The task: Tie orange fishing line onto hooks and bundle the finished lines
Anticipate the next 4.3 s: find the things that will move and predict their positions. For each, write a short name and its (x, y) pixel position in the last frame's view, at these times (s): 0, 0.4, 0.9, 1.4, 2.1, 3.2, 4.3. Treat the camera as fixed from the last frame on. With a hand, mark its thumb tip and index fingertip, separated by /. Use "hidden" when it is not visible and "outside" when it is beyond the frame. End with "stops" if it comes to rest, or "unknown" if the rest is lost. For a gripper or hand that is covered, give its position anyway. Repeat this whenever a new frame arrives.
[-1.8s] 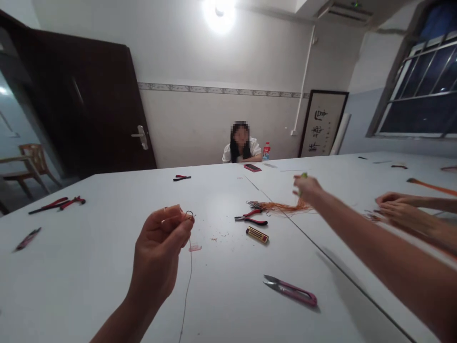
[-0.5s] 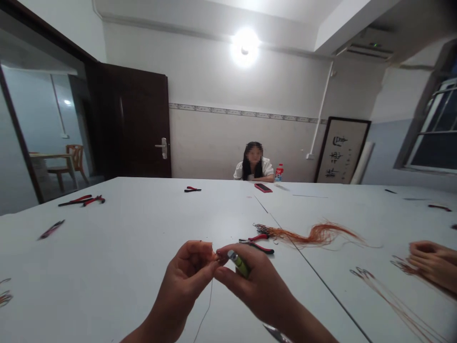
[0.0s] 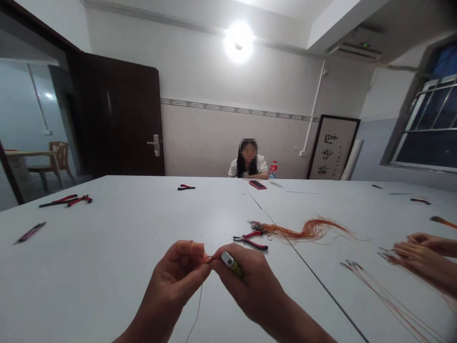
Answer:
green lighter: (233, 265) (233, 268) (249, 245) (248, 237) (232, 269) (233, 269) (239, 272)
fishing hook with orange line: (209, 259) (210, 262) (208, 261) (208, 261) (207, 265) (211, 263) (213, 268)
left hand: (209, 262)/(201, 254) (210, 265)/(201, 255) (209, 263)/(200, 252) (208, 263)/(199, 254) (212, 269)/(203, 259) (211, 267)/(203, 259) (212, 272)/(203, 264)
right hand: (216, 264)/(214, 277) (217, 269)/(217, 282) (236, 244)/(231, 234) (239, 235)/(236, 216) (213, 274)/(210, 270) (219, 270)/(216, 276) (219, 271)/(215, 280)

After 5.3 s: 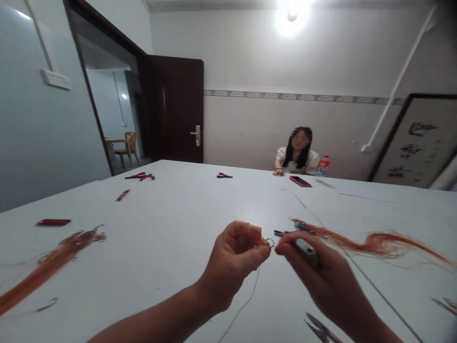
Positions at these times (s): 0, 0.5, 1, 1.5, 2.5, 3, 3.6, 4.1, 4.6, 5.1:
green lighter: (307, 252) (285, 246) (288, 243) (293, 250) (294, 251) (299, 252) (298, 257) (300, 260) (295, 252) (297, 256)
fishing hook with orange line: (269, 244) (258, 230) (264, 239) (266, 242) (266, 241) (265, 240) (265, 244) (266, 243) (257, 234) (264, 238)
left hand: (265, 249)/(255, 239) (259, 237)/(250, 230) (266, 241)/(254, 235) (265, 244)/(257, 238) (266, 244)/(258, 236) (266, 244)/(256, 237) (266, 247)/(258, 240) (264, 243)/(254, 236) (259, 239)/(250, 232) (264, 245)/(254, 237)
right hand: (278, 243)/(278, 254) (279, 231)/(272, 236) (268, 245)/(268, 243) (272, 247)/(272, 255) (274, 250)/(276, 259) (278, 250)/(278, 257) (275, 253)/(272, 250) (278, 254)/(274, 257) (277, 251)/(272, 243) (271, 252)/(267, 243)

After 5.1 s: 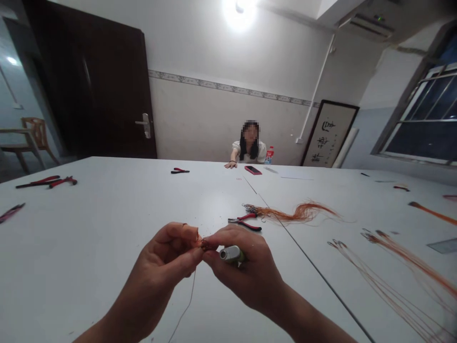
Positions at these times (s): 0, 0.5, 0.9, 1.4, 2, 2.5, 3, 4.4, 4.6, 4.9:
green lighter: (232, 255) (233, 246) (220, 239) (226, 258) (219, 260) (220, 261) (220, 258) (213, 277) stops
fishing hook with orange line: (201, 244) (196, 240) (194, 235) (199, 241) (202, 244) (204, 245) (203, 243) (200, 254) stops
left hand: (203, 251)/(192, 244) (197, 242)/(185, 235) (195, 239)/(183, 237) (199, 247)/(189, 243) (204, 250)/(193, 244) (205, 253)/(195, 246) (204, 249)/(193, 243) (201, 264)/(190, 252) (201, 266)/(190, 254) (203, 260)/(194, 256)
right hand: (208, 258)/(201, 250) (208, 247)/(212, 251) (214, 235)/(206, 244) (224, 228)/(218, 271) (217, 238)/(215, 278) (218, 238)/(213, 277) (220, 234)/(213, 275) unknown

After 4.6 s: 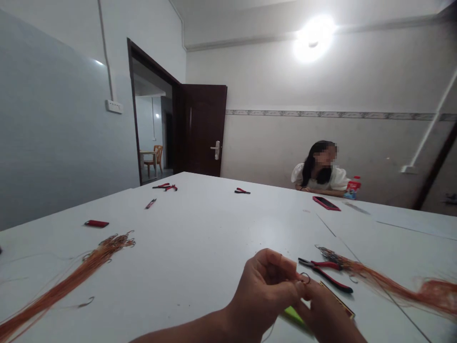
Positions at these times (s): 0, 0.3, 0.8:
fishing hook with orange line: (304, 279) (299, 277) (302, 269)
left hand: (306, 291)/(292, 273) (305, 285)/(295, 277) (303, 274)/(292, 269)
right hand: (286, 291)/(285, 297) (305, 284)/(299, 276) (310, 274)/(306, 269)

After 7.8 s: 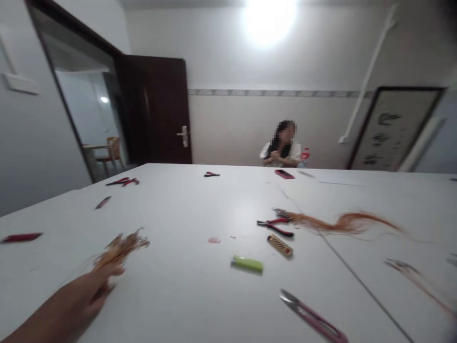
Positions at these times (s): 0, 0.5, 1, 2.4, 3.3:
fishing hook with orange line: hidden hidden (243, 229) (245, 219) (241, 224)

